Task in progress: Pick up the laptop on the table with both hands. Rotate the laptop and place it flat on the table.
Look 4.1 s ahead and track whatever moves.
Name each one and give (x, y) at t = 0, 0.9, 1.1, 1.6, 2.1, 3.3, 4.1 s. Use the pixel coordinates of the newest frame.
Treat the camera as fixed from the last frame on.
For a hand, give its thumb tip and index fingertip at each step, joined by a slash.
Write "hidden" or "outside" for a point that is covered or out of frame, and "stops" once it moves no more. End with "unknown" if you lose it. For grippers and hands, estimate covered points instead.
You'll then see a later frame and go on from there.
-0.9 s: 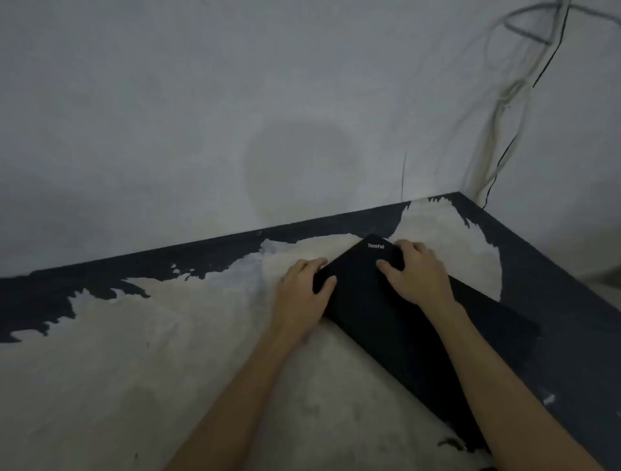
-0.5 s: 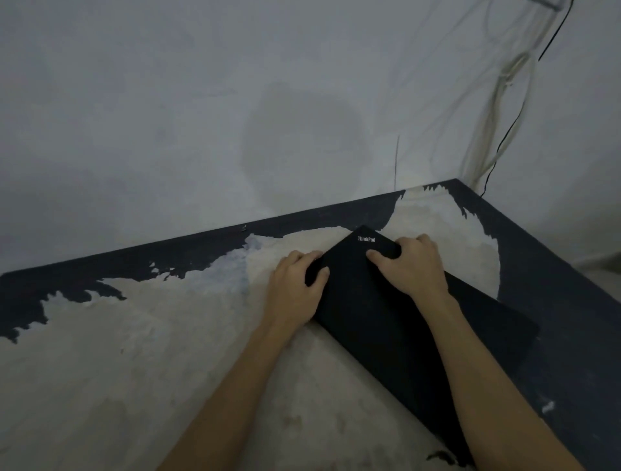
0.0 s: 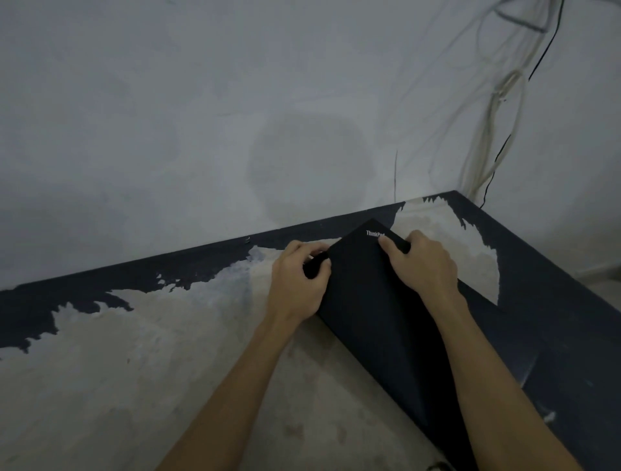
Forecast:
black ThinkPad laptop: (411, 328) (356, 324) (338, 333) (241, 317) (131, 362) (141, 331) (180, 330)
left hand: (324, 260)/(325, 247) (283, 221)/(277, 213) (269, 236)/(267, 231) (153, 275)/(184, 281) (39, 274)/(87, 304) outside (72, 333)/(95, 328)
right hand: (383, 234)/(407, 256) (390, 212)/(374, 240) (379, 223)/(362, 249) (324, 215)/(300, 237) (200, 235)/(245, 203) (223, 217)/(241, 241) (239, 289)/(243, 272)

